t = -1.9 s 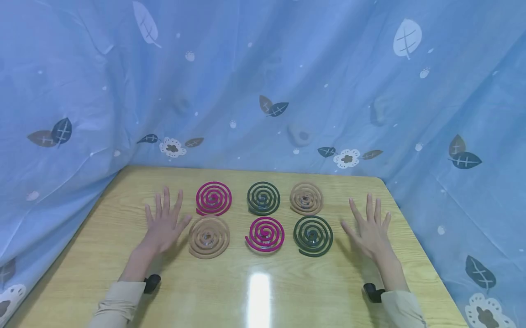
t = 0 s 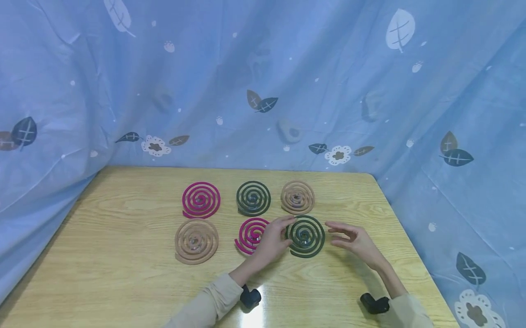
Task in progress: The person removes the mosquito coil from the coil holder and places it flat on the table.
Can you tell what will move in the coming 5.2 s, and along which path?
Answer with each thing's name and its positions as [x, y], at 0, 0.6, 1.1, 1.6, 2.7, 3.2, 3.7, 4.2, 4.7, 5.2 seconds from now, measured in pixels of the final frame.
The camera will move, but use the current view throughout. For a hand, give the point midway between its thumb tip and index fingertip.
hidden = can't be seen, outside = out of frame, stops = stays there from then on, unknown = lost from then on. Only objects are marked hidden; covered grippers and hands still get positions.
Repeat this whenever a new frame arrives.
dark green mosquito coil: [306, 236] [306, 236] [306, 236] [308, 235] [326, 241] [334, 245] [336, 248] [336, 244] stops
left hand: [296, 232] [292, 232] [293, 233] [297, 232] [314, 241] [322, 245] [324, 250] [327, 245] stops
right hand: [332, 235] [325, 236] [326, 236] [329, 236] [348, 243] [355, 245] [357, 249] [356, 245] stops

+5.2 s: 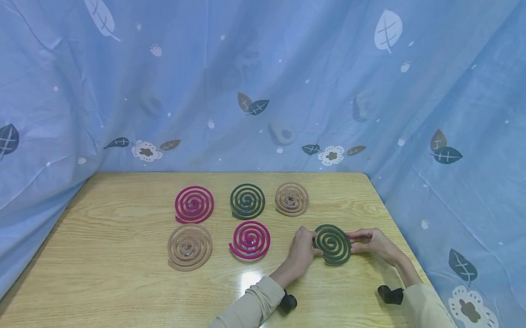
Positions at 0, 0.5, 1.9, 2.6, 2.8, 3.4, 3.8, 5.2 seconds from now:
left hand: [323, 249] [323, 250] [324, 245] [302, 215] [297, 205] [289, 194] [283, 196] [286, 197]
right hand: [351, 244] [351, 243] [350, 242] [343, 223] [333, 217] [316, 200] stops

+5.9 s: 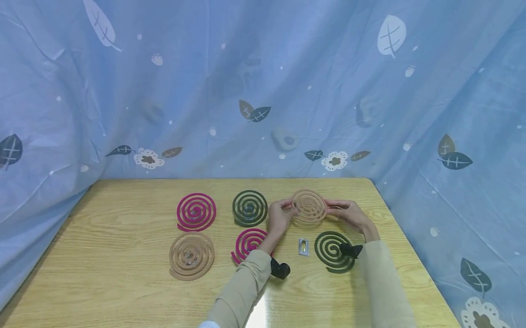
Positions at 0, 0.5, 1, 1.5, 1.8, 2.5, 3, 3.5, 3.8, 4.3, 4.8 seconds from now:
left hand: [297, 206] [304, 209] [305, 212] [307, 214] [307, 215] [303, 216] [307, 216] [300, 217] [274, 224] [242, 235] [238, 240]
right hand: [328, 207] [335, 208] [335, 211] [338, 212] [337, 213] [335, 213] [337, 209] [338, 210] [325, 225] [294, 241] [276, 246]

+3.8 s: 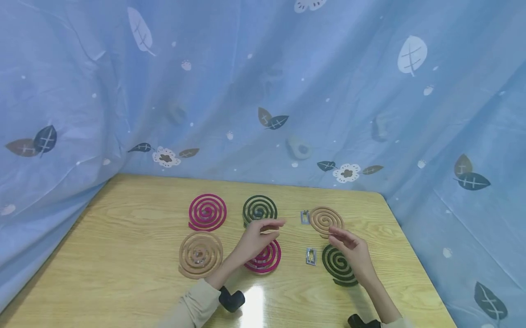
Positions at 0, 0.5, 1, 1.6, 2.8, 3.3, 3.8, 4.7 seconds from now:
magenta mosquito coil: [261, 254] [261, 254] [261, 254] [260, 254] [261, 256] [262, 255] [267, 257] [280, 259]
left hand: [283, 229] [251, 238] [246, 243] [247, 248] [248, 252] [249, 252] [254, 254] [268, 255]
right hand: [333, 235] [302, 248] [284, 252] [278, 252] [277, 258] [279, 256] [285, 259] [298, 262]

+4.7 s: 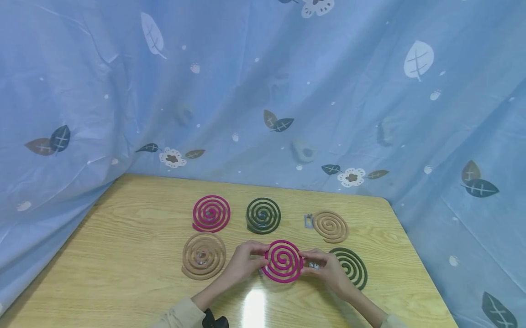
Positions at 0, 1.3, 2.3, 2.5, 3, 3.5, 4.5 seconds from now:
magenta mosquito coil: [283, 261] [294, 272] [287, 267] stops
left hand: [271, 257] [282, 269] [276, 265] stops
right hand: [301, 265] [311, 273] [305, 270] stops

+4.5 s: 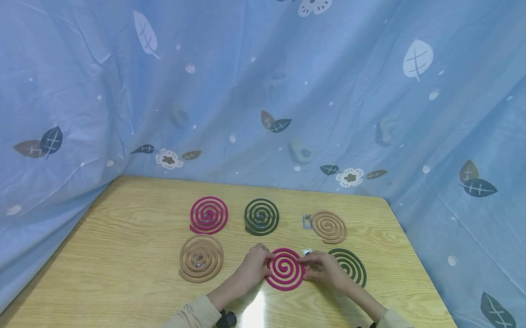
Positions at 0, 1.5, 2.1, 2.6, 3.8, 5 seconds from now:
left hand: [275, 268] [267, 236] [256, 217] [251, 213] [250, 216] [258, 218]
right hand: [302, 273] [305, 244] [290, 228] [281, 222] [281, 220] [288, 220]

